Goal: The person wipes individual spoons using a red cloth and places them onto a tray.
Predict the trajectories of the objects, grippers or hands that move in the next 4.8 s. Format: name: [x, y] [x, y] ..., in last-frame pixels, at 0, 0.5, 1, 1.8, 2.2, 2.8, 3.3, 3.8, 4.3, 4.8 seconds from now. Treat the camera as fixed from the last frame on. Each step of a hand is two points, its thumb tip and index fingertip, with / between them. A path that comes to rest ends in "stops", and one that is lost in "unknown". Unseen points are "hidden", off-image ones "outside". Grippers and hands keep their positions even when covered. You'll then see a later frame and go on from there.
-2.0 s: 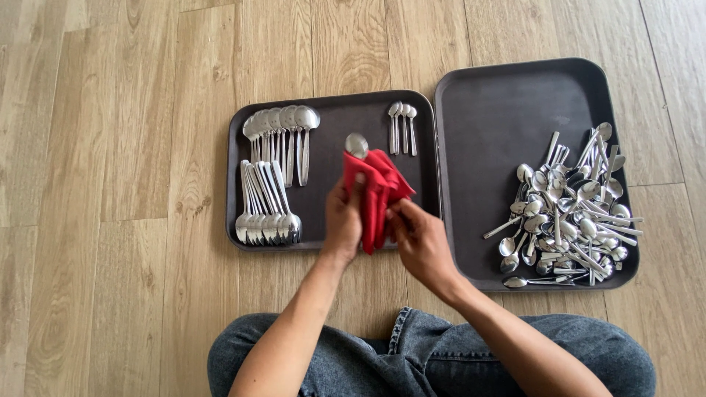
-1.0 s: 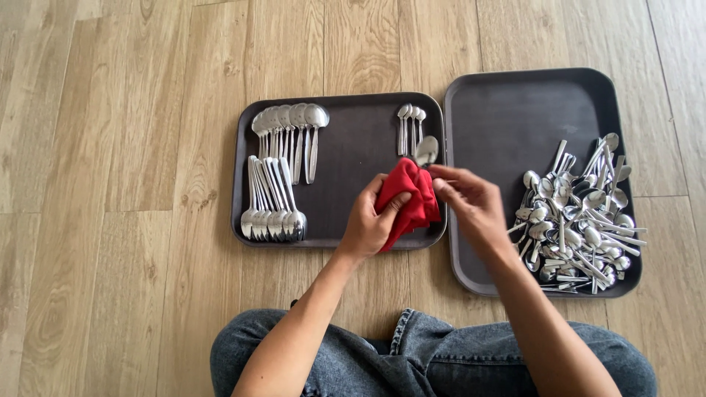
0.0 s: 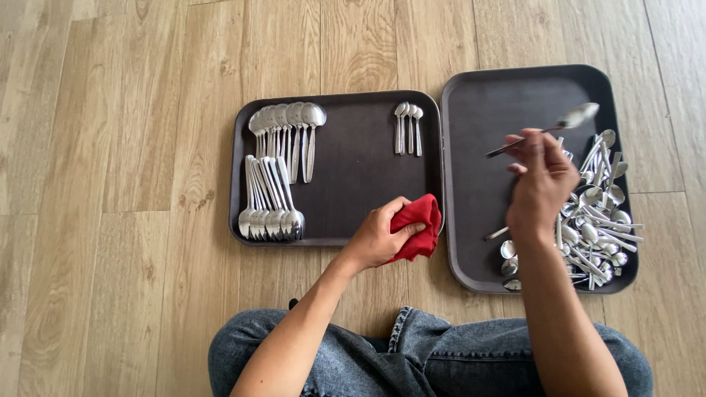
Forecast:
red cloth: [417, 226] [335, 183] [328, 179] [335, 179] [338, 179] [347, 177] [353, 172] [376, 178] [393, 196] [388, 203]
small steel teaspoon: [544, 130] [406, 186] [392, 111] [397, 112] [398, 114] [393, 131] stops
small steel teaspoon: hidden hidden hidden hidden hidden hidden hidden [501, 175] [427, 183] [399, 203]
left hand: [426, 227]/[418, 218] [302, 154]/[323, 150] [289, 152]/[314, 144] [297, 154]/[323, 147] [299, 157]/[324, 148] [335, 165]/[340, 146] [325, 172]/[331, 153] [381, 183]/[368, 159] [398, 181]/[401, 171] [384, 178]/[389, 195]
right hand: [533, 132]/[522, 132] [404, 196]/[400, 189] [398, 127]/[397, 121] [398, 127]/[405, 119] [399, 129]/[401, 119] [534, 210]/[566, 192] [550, 204]/[547, 185] [491, 175]/[485, 168] [425, 188]/[416, 178] [391, 210]/[378, 201]

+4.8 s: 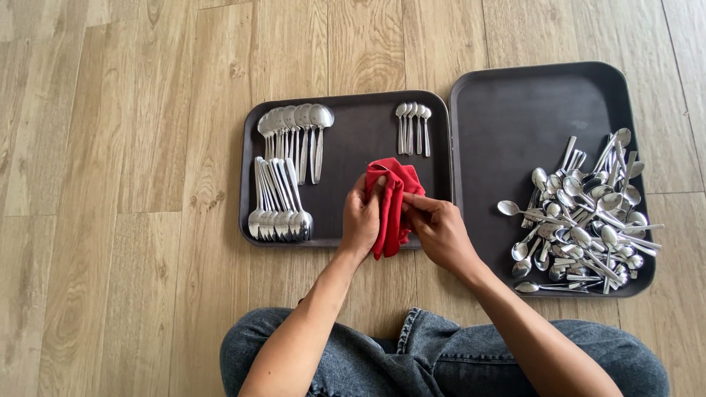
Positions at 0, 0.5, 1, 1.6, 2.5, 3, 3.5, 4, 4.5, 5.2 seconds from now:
red cloth: [393, 201] [386, 219] [395, 222] [397, 204] [371, 193] [401, 205] [400, 207] [372, 200] [363, 198] [410, 223]
small steel teaspoon: [404, 201] [418, 202] [416, 206] [411, 192] [389, 198] [406, 188] [397, 179] [377, 189] [379, 192] [416, 189]
left hand: [389, 175]/[395, 192] [402, 196]/[394, 196] [409, 212]/[410, 207] [389, 184]/[397, 186] [367, 169]/[374, 173] [401, 185]/[406, 195] [412, 185]/[411, 198] [365, 165]/[374, 184] [371, 168]/[375, 177] [426, 196]/[428, 210]
right hand: [396, 207]/[383, 199] [435, 210]/[423, 204] [427, 210]/[432, 217] [417, 200]/[405, 197] [396, 204]/[387, 202] [408, 195]/[401, 203] [409, 213]/[398, 217] [386, 216]/[375, 213] [395, 214]/[383, 218] [402, 198]/[399, 192]

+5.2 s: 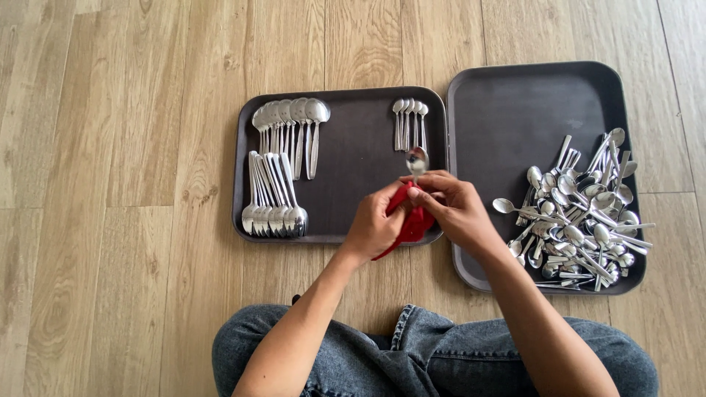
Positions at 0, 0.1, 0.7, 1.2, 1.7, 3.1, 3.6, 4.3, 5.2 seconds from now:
red cloth: [409, 219] [413, 218] [410, 223] [391, 198] [408, 196] [393, 195] [393, 194] [385, 203] [393, 190]
small steel teaspoon: [416, 185] [419, 184] [532, 143] [418, 179] [406, 184] [412, 188] [404, 199] [418, 183] [400, 181]
left hand: [426, 193]/[427, 207] [425, 201]/[419, 206] [431, 195]/[430, 209] [352, 173]/[381, 174] [382, 181]/[402, 188] [398, 187]/[396, 180] [393, 174]/[395, 185] [397, 172]/[402, 194] [390, 169]/[394, 189]
right hand: [402, 195]/[399, 188] [406, 186]/[404, 191] [539, 135]/[518, 136] [420, 185]/[408, 177] [410, 194]/[403, 183] [423, 193]/[414, 193] [409, 202]/[403, 198] [424, 188]/[420, 180] [396, 205]/[392, 207]

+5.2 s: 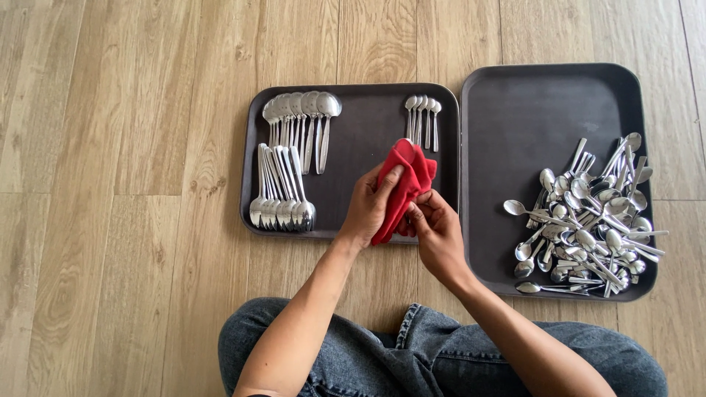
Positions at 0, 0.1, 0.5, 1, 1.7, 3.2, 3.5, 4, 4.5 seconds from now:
red cloth: [405, 187] [406, 190] [402, 192] [406, 200] [401, 198] [420, 216] [321, 170] [326, 152] [329, 152]
small steel teaspoon: [411, 179] [413, 180] [408, 181] [414, 172] [404, 174] [510, 151] [427, 183] [419, 138] [412, 119]
left hand: [403, 166]/[406, 186] [414, 174]/[412, 190] [404, 168]/[408, 185] [426, 172]/[423, 192] [424, 174]/[417, 190] [442, 191]/[440, 205] [306, 148]/[329, 146] [307, 139]/[307, 129] [302, 143]/[309, 134]
right hand: [407, 203]/[402, 204] [407, 202]/[402, 202] [402, 207]/[399, 210] [417, 190]/[415, 200] [414, 190]/[420, 209] [516, 140]/[498, 142] [431, 191]/[422, 181] [421, 145]/[418, 136] [414, 120]/[415, 112]

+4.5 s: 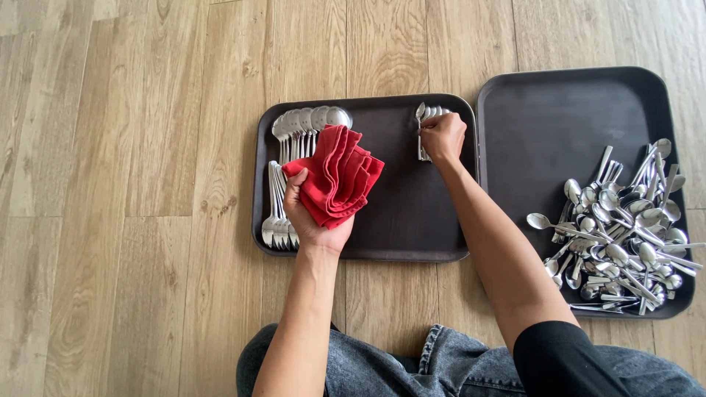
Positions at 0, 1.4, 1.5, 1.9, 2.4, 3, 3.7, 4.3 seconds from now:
red cloth: [336, 174] [346, 185] [351, 185] [348, 186] [360, 188] [366, 190] [428, 222] [417, 224]
small steel teaspoon: [560, 228] [560, 228] [560, 228] [560, 228] [560, 228] [547, 231] [472, 212] [437, 229]
left hand: [308, 167]/[315, 155] [317, 179]/[321, 168] [322, 180]/[326, 168] [317, 178]/[323, 166] [330, 179]/[336, 166] [353, 181]/[351, 168] [419, 188]/[421, 176] [428, 206]/[423, 208]

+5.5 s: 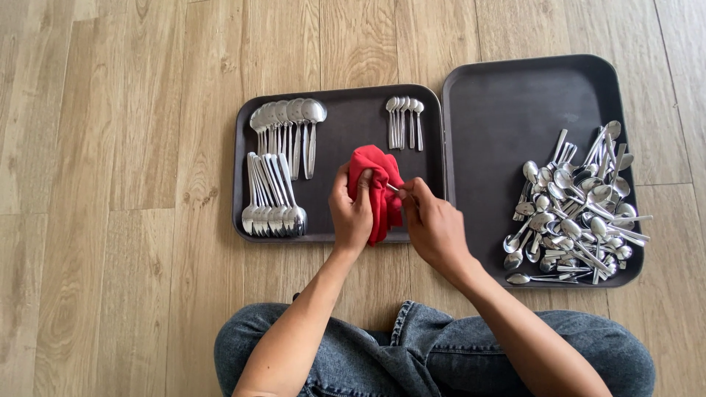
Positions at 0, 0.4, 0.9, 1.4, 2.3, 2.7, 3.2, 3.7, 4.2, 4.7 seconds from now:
red cloth: [376, 190] [398, 197] [368, 183] [365, 202] [380, 195] [392, 204] [385, 206] [410, 223] [413, 234] [344, 183]
small steel teaspoon: [394, 189] [402, 183] [384, 188] [396, 195] [388, 197] [395, 185] [381, 179] [429, 187] [533, 143] [425, 183]
left hand: [368, 168]/[370, 164] [390, 180]/[400, 180] [363, 167]/[365, 165] [379, 184]/[381, 184] [375, 169]/[379, 187] [397, 178]/[398, 192] [387, 175]/[390, 195] [428, 199]/[424, 216] [426, 218]/[425, 227] [286, 151]/[332, 149]
right hand: [401, 196]/[402, 196] [406, 197]/[400, 208] [395, 206]/[402, 212] [413, 204]/[419, 213] [387, 207]/[391, 219] [402, 193]/[402, 211] [428, 169]/[422, 158] [427, 167]/[420, 169] [563, 120]/[549, 122] [427, 187]/[422, 173]

